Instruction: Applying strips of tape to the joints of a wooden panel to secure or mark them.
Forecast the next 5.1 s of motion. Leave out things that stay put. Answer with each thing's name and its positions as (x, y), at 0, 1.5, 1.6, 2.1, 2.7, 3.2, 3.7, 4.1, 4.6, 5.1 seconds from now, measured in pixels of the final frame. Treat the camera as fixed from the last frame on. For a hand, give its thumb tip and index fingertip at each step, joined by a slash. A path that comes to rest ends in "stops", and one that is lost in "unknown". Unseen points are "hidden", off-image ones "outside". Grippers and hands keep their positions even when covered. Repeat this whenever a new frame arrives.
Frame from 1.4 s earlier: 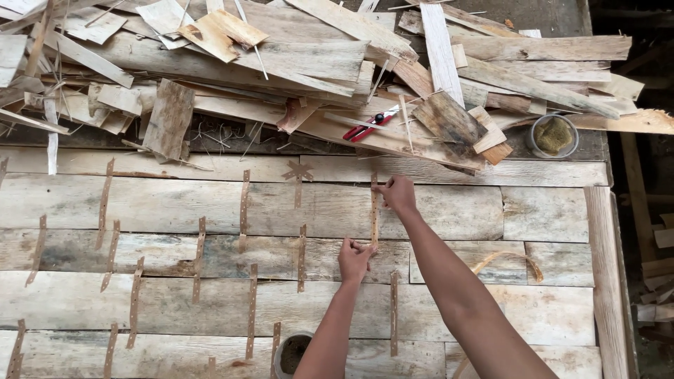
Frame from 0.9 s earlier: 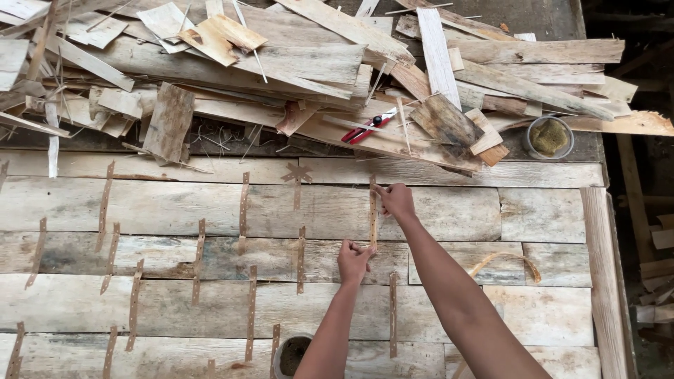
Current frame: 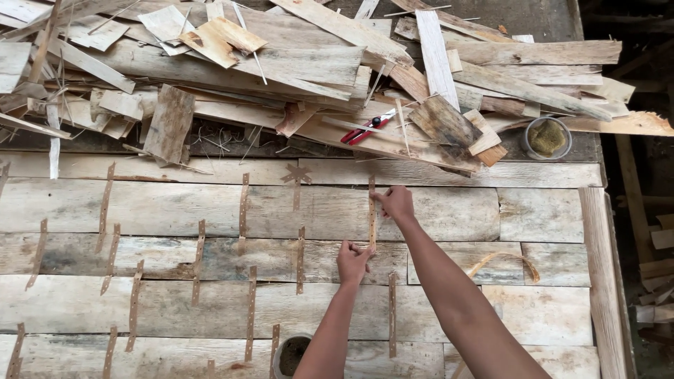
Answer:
short brown perforated tape strip: (372, 216) (374, 224) (374, 227) (372, 235) (372, 238) (371, 234) stops
left hand: (372, 250)/(357, 251) (354, 239)/(359, 222) (354, 240)/(359, 222) (353, 241)/(359, 223) (351, 240)/(358, 223) (351, 240)/(358, 224) (353, 242)/(360, 225) (353, 242)/(360, 223) (354, 245)/(359, 223) (360, 251)/(358, 222)
right hand: (371, 196)/(382, 205) (370, 218)/(381, 221) (370, 220)/(381, 220) (367, 227)/(382, 229) (370, 243)/(372, 244) (371, 245)/(372, 247) (374, 223)/(384, 229) (369, 227)/(383, 228) (370, 234)/(383, 229) (370, 248)/(382, 229)

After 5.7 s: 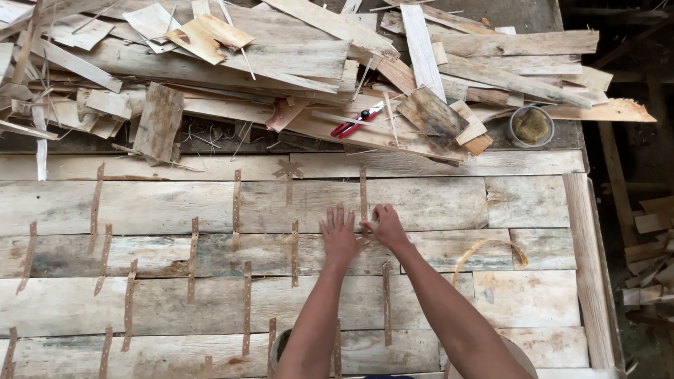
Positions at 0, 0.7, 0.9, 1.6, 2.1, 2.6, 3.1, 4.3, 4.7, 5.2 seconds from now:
plastic cup with dark sponge: (280, 351) (280, 351) (280, 351) (280, 351) (280, 351) (280, 351) (280, 351) (280, 351) (294, 344) (331, 330)
curled brown perforated tape strip: (494, 240) (494, 240) (494, 240) (494, 240) (494, 240) (494, 240) (494, 240) (492, 248) (494, 246) (464, 281)
left hand: (367, 242)/(352, 213) (360, 240)/(352, 212) (365, 240)/(353, 212) (370, 239)/(351, 211) (369, 241)/(352, 212) (368, 241)/(351, 212) (363, 241)/(351, 212) (271, 317)/(271, 305) (274, 353)/(273, 333) (311, 349)/(316, 325)
right hand: (360, 225)/(374, 219) (357, 214)/(357, 196) (356, 203)/(363, 180) (355, 192)/(361, 173) (360, 188)/(362, 169) (361, 198)/(361, 179) (366, 229)/(361, 210) (470, 308)/(463, 308) (454, 286)/(466, 278) (477, 277)/(471, 273)

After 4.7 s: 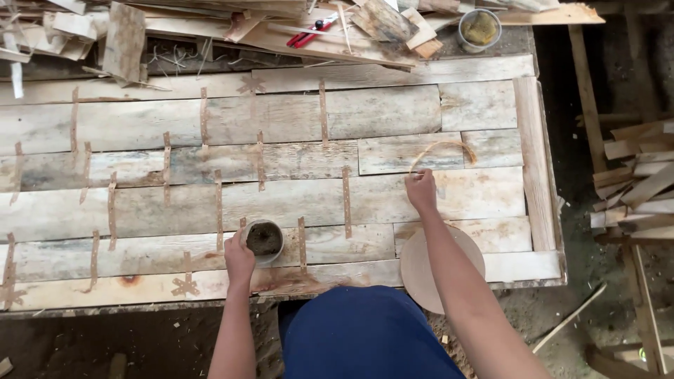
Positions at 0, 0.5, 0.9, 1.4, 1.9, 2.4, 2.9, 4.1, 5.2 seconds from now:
plastic cup with dark sponge: (262, 241) (294, 226) (329, 225) stops
curled brown perforated tape strip: (442, 144) (417, 180) (401, 184) (469, 172) (387, 208) (306, 221) (299, 222) (300, 214) (312, 225)
left hand: (242, 243)/(241, 229) (274, 237)/(278, 216) (313, 220)/(313, 205) (320, 211)/(326, 207) (327, 226)/(322, 200) (292, 214)/(277, 190) (282, 214)/(265, 191) (288, 210)/(267, 186) (308, 229)/(323, 205)
right hand: (405, 180)/(416, 174) (424, 168)/(419, 168) (409, 169)/(391, 166) (469, 164)/(463, 168) (371, 226)/(369, 237) (317, 236)/(317, 237) (314, 237)/(318, 233) (315, 225)/(315, 221) (316, 231)/(319, 227)

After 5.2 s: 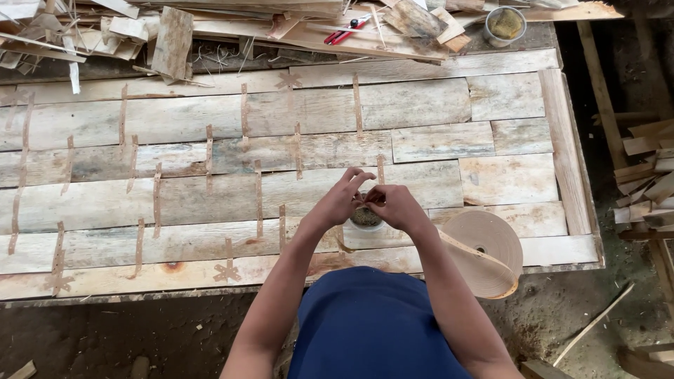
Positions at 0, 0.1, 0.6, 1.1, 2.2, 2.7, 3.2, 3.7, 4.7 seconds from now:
curled brown perforated tape strip: (360, 201) (362, 202) (373, 235) (391, 191) (385, 193) (368, 206) (358, 208) (357, 210) (367, 210)
left hand: (359, 202)/(375, 178) (361, 204)/(377, 179) (376, 206)/(398, 180) (391, 193)/(405, 160) (386, 195)/(386, 157) (361, 198)/(370, 170) (365, 227)/(372, 208) (366, 236)/(372, 207) (365, 235)/(369, 209)
right hand: (366, 205)/(367, 202) (367, 205)/(370, 202) (376, 212)/(384, 206) (401, 200)/(398, 194) (392, 194)/(391, 195) (378, 206)/(378, 208) (373, 214)/(374, 220) (374, 215)/(373, 224) (382, 217)/(377, 222)

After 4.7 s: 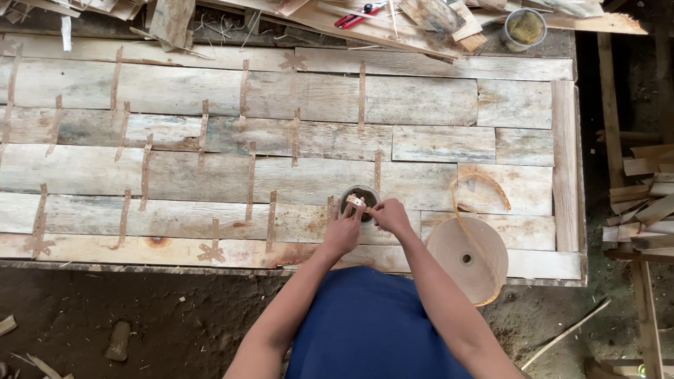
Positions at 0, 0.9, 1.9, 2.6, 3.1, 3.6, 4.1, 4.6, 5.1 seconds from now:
curled brown perforated tape strip: (360, 204) (381, 210) (404, 199) (402, 192) (400, 173) (399, 172) (395, 175) (404, 173) (414, 155)
left hand: (355, 229)/(362, 203) (358, 229)/(365, 202) (358, 198)/(362, 193) (395, 196)/(400, 176) (397, 176)/(386, 156) (399, 180)/(388, 154) (379, 190)/(371, 176) (386, 194)/(381, 180) (400, 190)/(390, 180)
right hand: (374, 213)/(369, 217) (399, 213)/(397, 215) (425, 195)/(419, 200) (412, 192)/(408, 189) (406, 177)/(409, 161) (408, 172)/(410, 158) (419, 168)/(422, 152) (430, 165)/(433, 150) (429, 125)/(428, 113)

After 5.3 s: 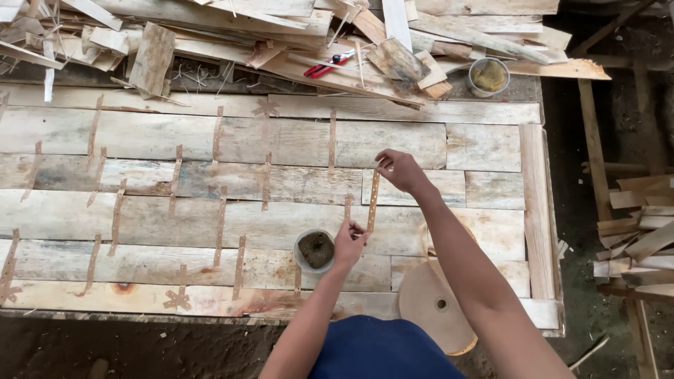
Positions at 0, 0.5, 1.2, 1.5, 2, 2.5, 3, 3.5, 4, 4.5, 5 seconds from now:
curled brown perforated tape strip: (374, 200) (366, 189) (372, 197) (411, 226) (429, 263) (431, 267) (431, 228) stops
left hand: (368, 235)/(360, 229) (362, 220)/(358, 218) (363, 226)/(359, 223) (392, 251)/(388, 245) (411, 275)/(408, 268) (412, 280)/(409, 274) (412, 254)/(407, 247) stops
right hand: (379, 172)/(375, 160) (366, 164)/(364, 155) (378, 172)/(378, 163) (425, 208)/(433, 195) (446, 255)/(451, 240) (452, 260)/(455, 244) (450, 213)/(444, 199) (449, 215)/(443, 202) stops

